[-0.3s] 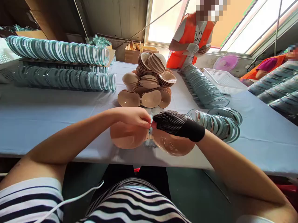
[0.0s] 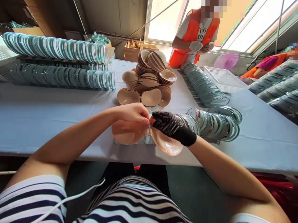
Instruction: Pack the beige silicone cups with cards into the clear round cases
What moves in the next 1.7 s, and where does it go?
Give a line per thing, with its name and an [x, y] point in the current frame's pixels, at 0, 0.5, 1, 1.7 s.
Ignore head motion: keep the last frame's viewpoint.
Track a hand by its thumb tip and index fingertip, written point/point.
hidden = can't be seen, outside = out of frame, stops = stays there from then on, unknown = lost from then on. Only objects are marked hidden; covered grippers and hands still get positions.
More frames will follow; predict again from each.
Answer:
beige silicone cup pair: [148, 134] [150, 138] [150, 139] [166, 138]
left hand: [149, 123]/[145, 126] [151, 123]/[147, 128] [156, 127]/[155, 134] [167, 121]/[165, 130]
right hand: [152, 119]/[152, 122] [153, 125]/[153, 128] [161, 108]/[160, 113] [170, 108]/[165, 104]

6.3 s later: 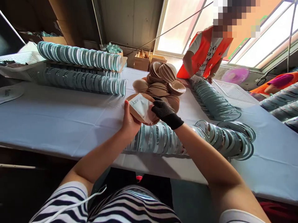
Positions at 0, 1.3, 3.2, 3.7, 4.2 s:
beige silicone cup pair: [143, 110] hidden [193, 153] [192, 147] [185, 145]
left hand: [126, 99]/[139, 96] [163, 121]/[169, 108] [186, 149]/[187, 143] [182, 148]/[190, 126] unknown

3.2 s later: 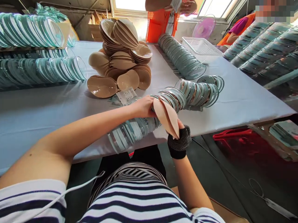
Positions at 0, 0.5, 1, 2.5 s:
beige silicone cup pair: [166, 118] [165, 112] [159, 113] [160, 115]
left hand: [159, 116]/[160, 111] [156, 117]/[161, 93] unknown
right hand: [173, 130]/[176, 119] [170, 123]/[169, 115] [164, 122]/[162, 109] [161, 119]/[161, 120]

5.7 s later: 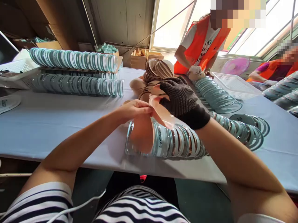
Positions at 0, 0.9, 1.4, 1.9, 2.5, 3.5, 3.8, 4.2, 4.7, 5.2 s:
beige silicone cup pair: [151, 123] [155, 119] [142, 128] [140, 110] [134, 109] [122, 114] [124, 107] [145, 112] [193, 128] [213, 148]
white printed card: hidden hidden hidden hidden hidden [148, 80] [127, 116] [148, 126] [191, 133] [209, 156]
left hand: [156, 112]/[154, 116] [155, 116]/[153, 119] [149, 105]/[151, 112] [127, 99]/[144, 98] [120, 105]/[134, 100] [104, 108]/[120, 104] [118, 106]/[126, 103] [139, 114]/[137, 108] [157, 141]/[156, 132] [176, 152]/[178, 151]
right hand: [156, 99]/[152, 94] [181, 100]/[174, 99] [145, 141]/[143, 141] [143, 114]/[142, 101] [147, 105]/[148, 89] [154, 80]/[154, 80] [125, 129]/[125, 123] [152, 120]/[152, 111] [204, 137]/[207, 127] [225, 161]/[230, 153]

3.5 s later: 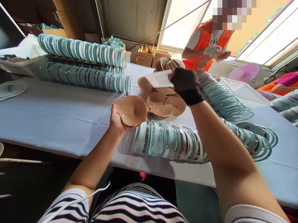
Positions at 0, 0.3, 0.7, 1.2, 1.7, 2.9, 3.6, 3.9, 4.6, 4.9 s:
beige silicone cup pair: [131, 111] [135, 104] [157, 113] [205, 134] [225, 156] [199, 175] [190, 157] [185, 148] [185, 150] [188, 153]
white printed card: [159, 79] [138, 114] [159, 127] [204, 139] [221, 164] hidden hidden hidden hidden hidden
left hand: [114, 103]/[129, 101] [130, 103]/[138, 101] [152, 114]/[149, 107] [165, 142]/[164, 133] [184, 154]/[185, 154] [191, 156]/[191, 155] [190, 157]/[196, 141] [184, 158]/[191, 135] [184, 159]/[191, 148] [189, 155]/[189, 154]
right hand: [168, 79]/[168, 80] [137, 127]/[136, 122] [165, 121]/[163, 111] [216, 143]/[219, 133] [234, 169]/[240, 161] [200, 190]/[211, 177] [193, 168]/[196, 154] [187, 155]/[188, 148] [185, 160]/[184, 158] [188, 163]/[185, 161]

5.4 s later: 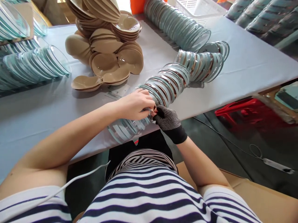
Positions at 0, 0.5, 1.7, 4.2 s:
beige silicone cup pair: [101, 79] [101, 79] [97, 78] [94, 104]
left hand: [148, 110]/[148, 113] [148, 109]/[148, 111] [123, 120]/[133, 105] [94, 93]/[102, 96]
right hand: [150, 110]/[151, 111] [152, 108]/[151, 110] [118, 78]/[120, 80] [91, 72]/[91, 76]

